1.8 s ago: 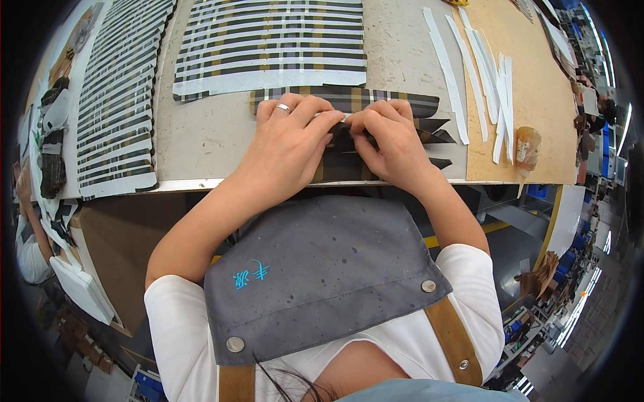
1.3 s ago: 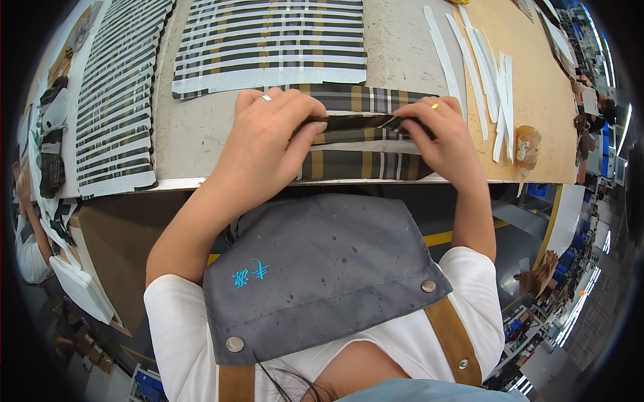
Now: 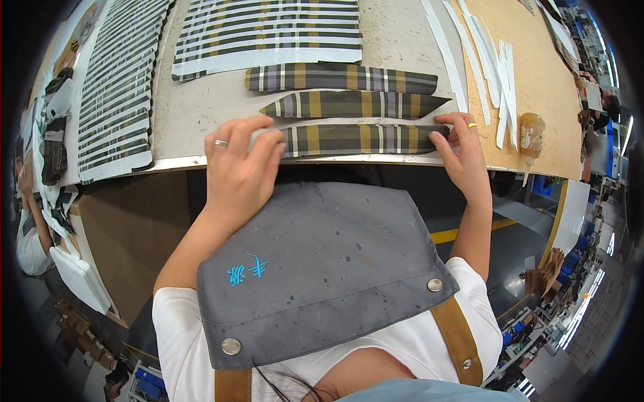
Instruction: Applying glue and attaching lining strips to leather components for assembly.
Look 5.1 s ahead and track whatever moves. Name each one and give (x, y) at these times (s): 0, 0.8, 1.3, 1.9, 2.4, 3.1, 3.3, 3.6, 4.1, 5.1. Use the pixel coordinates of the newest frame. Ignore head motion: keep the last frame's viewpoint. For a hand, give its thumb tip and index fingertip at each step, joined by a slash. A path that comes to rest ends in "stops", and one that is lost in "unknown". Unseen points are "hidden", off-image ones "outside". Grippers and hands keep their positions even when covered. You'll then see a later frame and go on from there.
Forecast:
amber glue squeeze bottle: (531, 136) (531, 136) (531, 136) (531, 136) (525, 136) (570, 89) (547, 39) (524, 44) (532, 55) outside
left hand: (272, 146)/(275, 135) (286, 146)/(284, 122) (281, 128)/(285, 110) (270, 138)/(270, 111) (290, 98)/(291, 74) (398, 57)/(406, 37) (427, 13)/(424, 1) outside outside outside
right hand: (436, 133)/(440, 119) (438, 108)/(439, 108) (432, 107)/(436, 108) (462, 108)/(465, 107) (538, 120)/(543, 124) (589, 95)/(574, 82) (577, 61)/(559, 42) (551, 63)/(532, 46) (559, 75)/(535, 54) (535, 4)/outside

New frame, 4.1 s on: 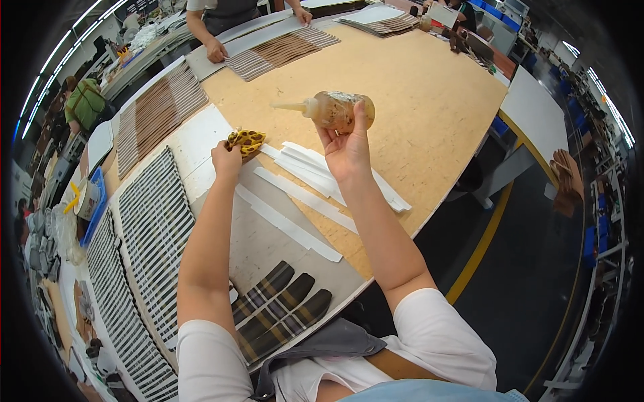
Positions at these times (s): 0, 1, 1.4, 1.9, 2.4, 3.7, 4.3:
amber glue squeeze bottle: (340, 111) (230, 170) (221, 206) (234, 216) (249, 221) (276, 187) (370, 138)
yellow leopard-print cloth: (247, 142) (173, 250) (165, 275) (168, 276) (190, 293) (239, 345) (109, 275)
left hand: (239, 146)/(230, 143) (172, 257)/(165, 239) (170, 282)/(155, 262) (168, 282)/(148, 258) (193, 297)/(176, 280) (221, 345)/(219, 340) (105, 279)/(98, 270)
right hand: (364, 100)/(341, 104) (224, 169)/(219, 174) (210, 227)/(206, 209) (225, 252)/(215, 217) (241, 245)/(231, 225) (289, 174)/(272, 187) (386, 131)/(366, 137)

